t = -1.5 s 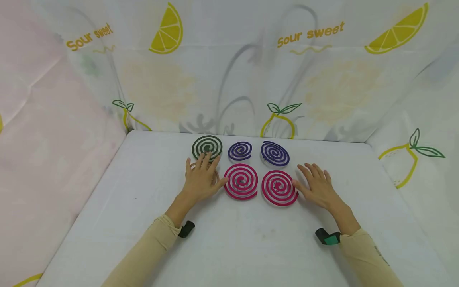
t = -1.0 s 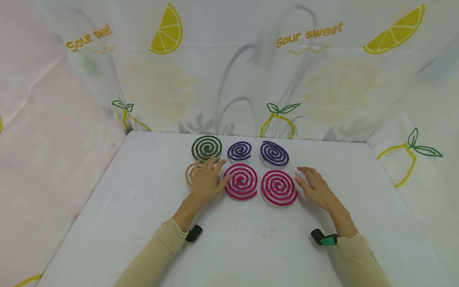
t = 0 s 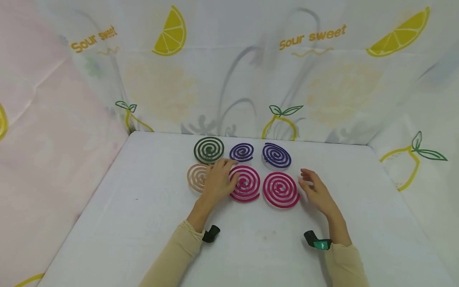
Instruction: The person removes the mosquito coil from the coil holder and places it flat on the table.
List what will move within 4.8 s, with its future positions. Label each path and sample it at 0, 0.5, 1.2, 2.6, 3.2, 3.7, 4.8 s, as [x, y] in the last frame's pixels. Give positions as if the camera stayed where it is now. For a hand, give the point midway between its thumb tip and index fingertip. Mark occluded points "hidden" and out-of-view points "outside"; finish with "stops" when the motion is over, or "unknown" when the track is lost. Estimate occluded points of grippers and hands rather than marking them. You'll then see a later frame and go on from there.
left hand: [234, 169] [243, 171] [253, 180] [260, 186] [262, 187] [261, 186] [264, 182]
right hand: [297, 176] [296, 176] [293, 178] [289, 182] [289, 182] [289, 181] [293, 178]

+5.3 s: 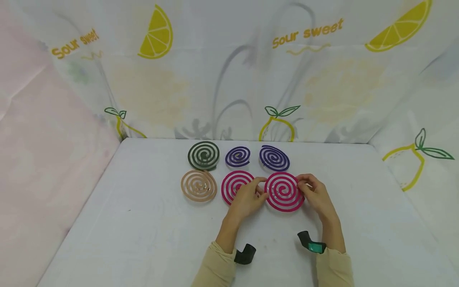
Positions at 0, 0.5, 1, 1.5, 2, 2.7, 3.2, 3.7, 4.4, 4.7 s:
pink mosquito coil: [284, 191] [288, 192] [291, 192] [299, 191] [307, 190] [309, 192] [307, 194] stops
left hand: [264, 188] [268, 189] [272, 187] [279, 185] [287, 183] [289, 185] [287, 187] stops
right hand: [295, 181] [297, 180] [302, 182] [310, 181] [320, 182] [322, 184] [320, 186] [318, 187] stops

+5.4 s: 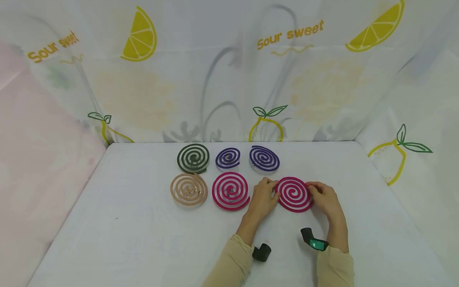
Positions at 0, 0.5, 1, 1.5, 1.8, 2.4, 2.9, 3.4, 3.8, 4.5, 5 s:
left hand: [276, 187] [276, 188] [273, 182] [265, 173] [261, 171] [257, 169] [256, 169] [257, 168] stops
right hand: [305, 186] [305, 186] [305, 184] [301, 176] [293, 172] [281, 159] [273, 151] [269, 151] stops

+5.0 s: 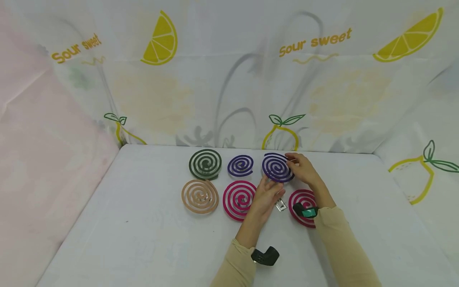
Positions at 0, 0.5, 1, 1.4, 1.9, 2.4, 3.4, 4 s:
large purple mosquito coil: [278, 167] [278, 167] [277, 166] [276, 167] [280, 170] [284, 175] [291, 180] [292, 182]
left hand: [274, 178] [275, 177] [271, 174] [266, 173] [267, 174] [266, 173] [275, 177] [275, 178]
right hand: [284, 158] [285, 158] [286, 158] [287, 161] [289, 164] [294, 172] [301, 176] [303, 178]

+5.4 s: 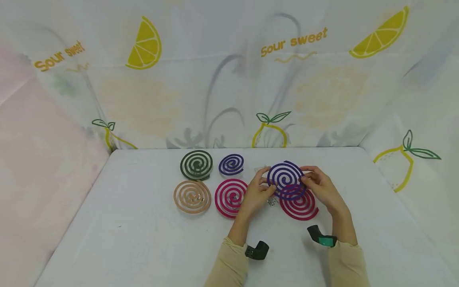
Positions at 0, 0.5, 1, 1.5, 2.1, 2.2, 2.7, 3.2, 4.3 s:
large purple mosquito coil: [286, 180] [293, 187] [294, 189] [295, 191] [297, 195] [297, 195] [298, 198] stops
left hand: [270, 178] [274, 182] [275, 184] [275, 186] [277, 189] [277, 189] [279, 192] stops
right hand: [298, 173] [301, 176] [303, 179] [303, 182] [306, 185] [306, 186] [307, 189] stops

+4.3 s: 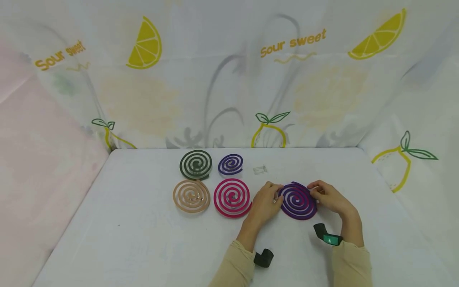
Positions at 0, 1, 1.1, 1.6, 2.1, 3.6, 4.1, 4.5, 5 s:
left hand: [280, 192] [269, 183] [268, 183] [254, 179] [218, 183] [218, 192] stops
right hand: [306, 191] [299, 181] [297, 181] [282, 182] [263, 184] [242, 195] stops

